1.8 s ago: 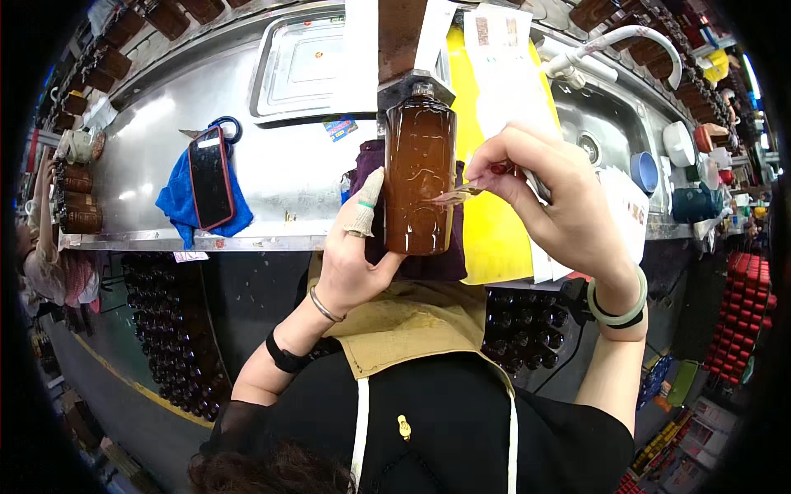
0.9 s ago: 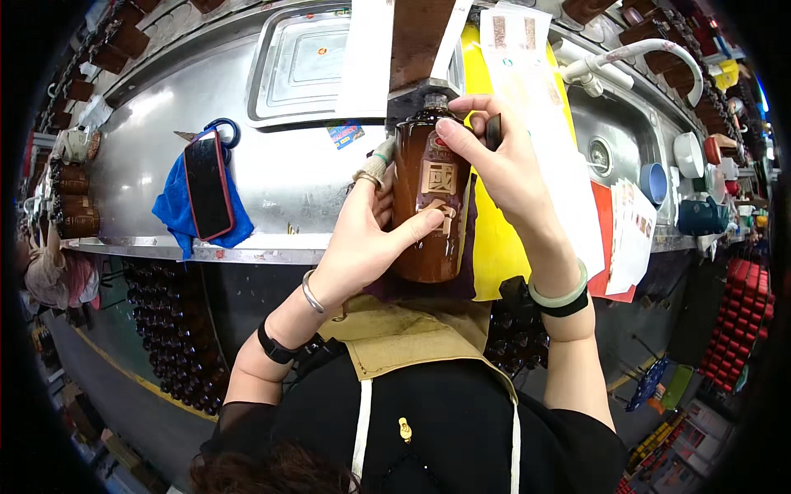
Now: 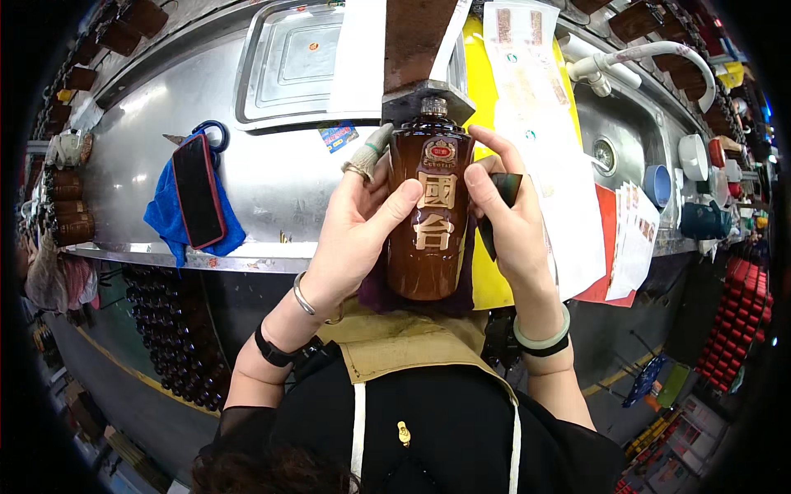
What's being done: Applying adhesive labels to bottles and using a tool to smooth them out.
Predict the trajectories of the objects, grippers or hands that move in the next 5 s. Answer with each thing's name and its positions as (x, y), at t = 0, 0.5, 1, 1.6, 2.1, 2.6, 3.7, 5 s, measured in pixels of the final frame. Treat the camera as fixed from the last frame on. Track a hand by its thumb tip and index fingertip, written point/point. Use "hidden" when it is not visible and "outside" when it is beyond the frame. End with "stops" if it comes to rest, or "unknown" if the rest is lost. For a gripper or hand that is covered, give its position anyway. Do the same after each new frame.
dark green scraper: (499, 204) (494, 205) (494, 206) (494, 206) (493, 204) hidden (494, 198) (498, 170)
right hand: (460, 173)/(467, 136) (445, 186)/(468, 135) stops

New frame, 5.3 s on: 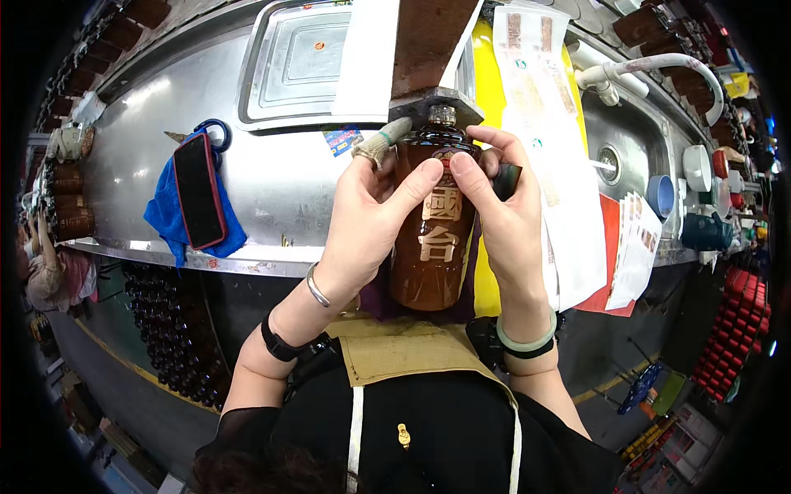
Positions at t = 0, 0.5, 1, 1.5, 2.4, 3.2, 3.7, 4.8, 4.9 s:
dark green scraper: (506, 182) (509, 183) (498, 213) (500, 214) (502, 205) (501, 207) (515, 173) (510, 166) (508, 166)
left hand: (434, 164)/(417, 129) (433, 159)/(419, 127) (428, 206)/(396, 148) (427, 206)/(398, 150) (427, 204)/(400, 149) (428, 205)/(400, 150) (445, 211)/(404, 147) (428, 159)/(413, 125) (428, 159)/(413, 125)
right hand: (447, 160)/(465, 134) (457, 159)/(467, 133) (447, 199)/(476, 147) (448, 202)/(477, 148) (446, 193)/(474, 142) (445, 198)/(473, 143) (517, 174)/(526, 126) (454, 158)/(467, 129) (456, 157)/(468, 126)

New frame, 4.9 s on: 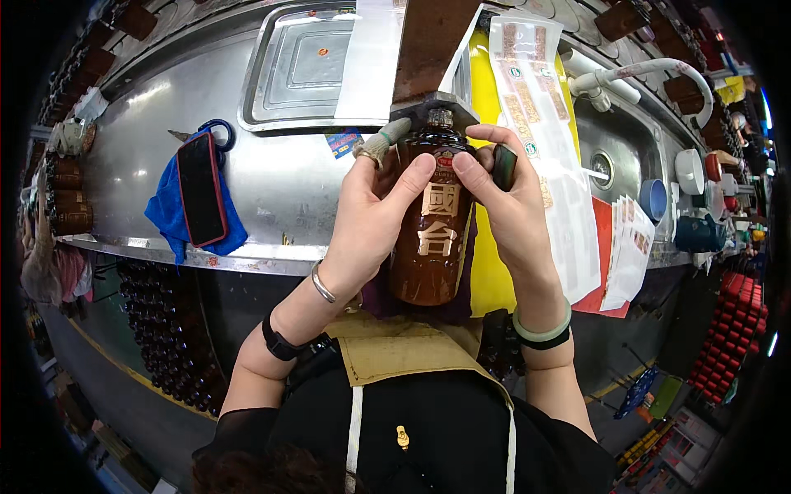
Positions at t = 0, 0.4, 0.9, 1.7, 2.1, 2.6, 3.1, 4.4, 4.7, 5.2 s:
dark green scraper: (503, 168) (482, 122) (517, 150) (531, 191) (492, 233) (493, 233) (504, 200) (483, 200) (502, 200) (513, 183)
left hand: (428, 161)/(413, 129) (376, 142)/(404, 130) (448, 196)/(400, 140) (432, 236)/(388, 160) (427, 239)/(395, 163) (415, 220)/(399, 164) (448, 244)/(408, 166) (412, 273)/(423, 214) (436, 306)/(420, 205) (456, 270)/(442, 189)
right hand: (454, 159)/(465, 130) (496, 138)/(481, 106) (522, 155)/(526, 129) (529, 181)/(524, 148) (442, 234)/(465, 183) (445, 234)/(466, 182) (513, 189)/(515, 141) (483, 199)/(506, 174) (503, 199)/(520, 179) (523, 182)/(540, 155)

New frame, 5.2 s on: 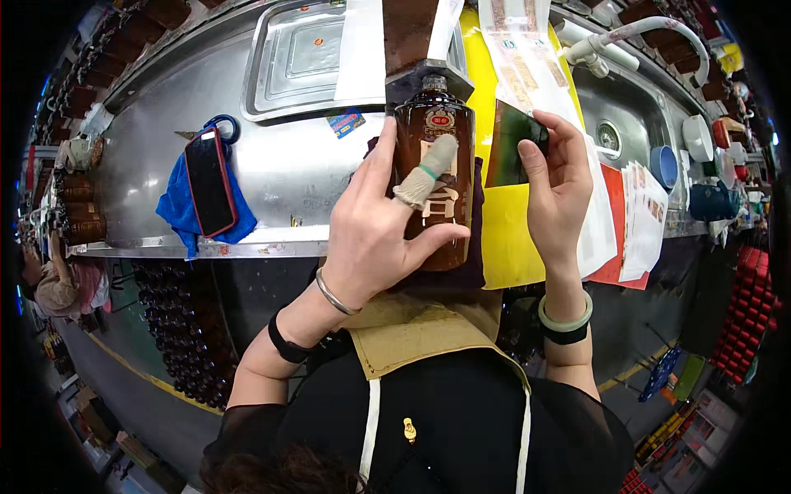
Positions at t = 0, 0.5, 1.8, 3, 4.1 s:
dark green scraper: (513, 144) (526, 96) (434, 92) hidden (498, 162)
left hand: (463, 236)/(441, 154) (460, 187)/(444, 104) (350, 211)/(351, 148) (295, 207)/(329, 137) (426, 247)/(458, 194)
right hand: (523, 142)/(536, 114) (537, 97)/(549, 67) (459, 114)/(449, 94) (424, 255)/(403, 245) (503, 157)/(512, 136)

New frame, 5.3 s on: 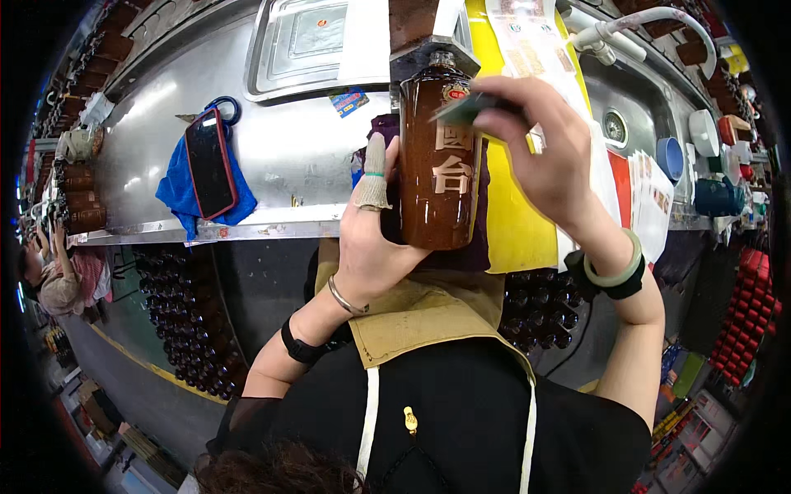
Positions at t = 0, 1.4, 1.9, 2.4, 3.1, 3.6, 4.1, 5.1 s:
dark green scraper: (470, 111) (502, 172) (505, 170) (490, 145) (514, 107) (480, 160) (443, 217) (467, 66)
left hand: (442, 222)/(389, 140) (427, 182)/(405, 131) (426, 179)/(409, 136) (428, 183)/(400, 126) (458, 245)/(398, 132) (456, 240)/(399, 137) (450, 260)/(396, 137) (447, 228)/(407, 115)
right hand: (488, 135)/(473, 106) (441, 178)/(467, 127) (457, 163)/(467, 122) (499, 144)/(510, 107) (527, 123)/(517, 91) (480, 106)/(449, 90) (474, 203)/(444, 194) (508, 87)/(492, 54)

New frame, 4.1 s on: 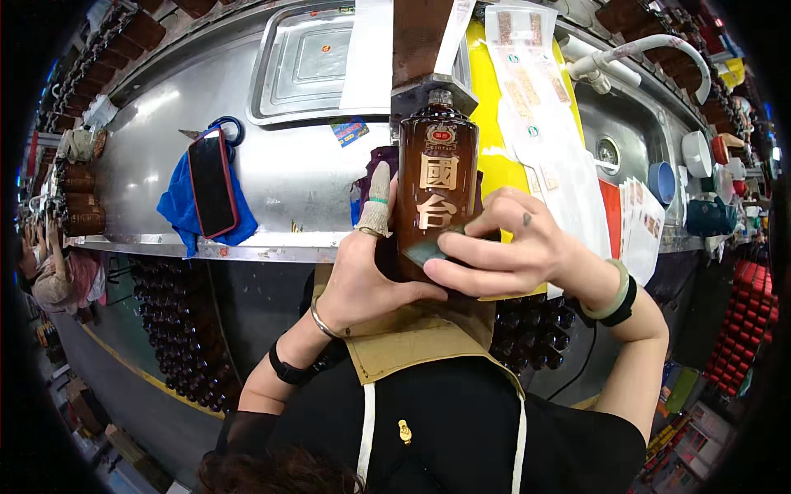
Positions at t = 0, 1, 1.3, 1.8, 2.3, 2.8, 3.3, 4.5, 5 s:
dark green scraper: (439, 249) (466, 107) (464, 129) (461, 158) (575, 110) hidden hidden (520, 248) (530, 253)
label strip with round green seal: hidden hidden hidden hidden hidden hidden (586, 128) (442, 239) (438, 243)
left hand: (444, 288)/(395, 169) (442, 258)/(407, 148) (419, 248)/(393, 183) (410, 255)/(403, 195) (410, 255)/(408, 207) (402, 257)/(403, 214) (421, 277)/(383, 172) (396, 235)/(397, 199) (372, 227)/(392, 200)
right hand: (468, 236)/(440, 229) (505, 127)/(491, 96) (438, 246)/(411, 228) (477, 174)/(464, 161) (561, 119)/(570, 94) (583, 144)/(565, 133) (593, 139)/(598, 155) (477, 247)/(492, 246) (480, 250)/(492, 243)

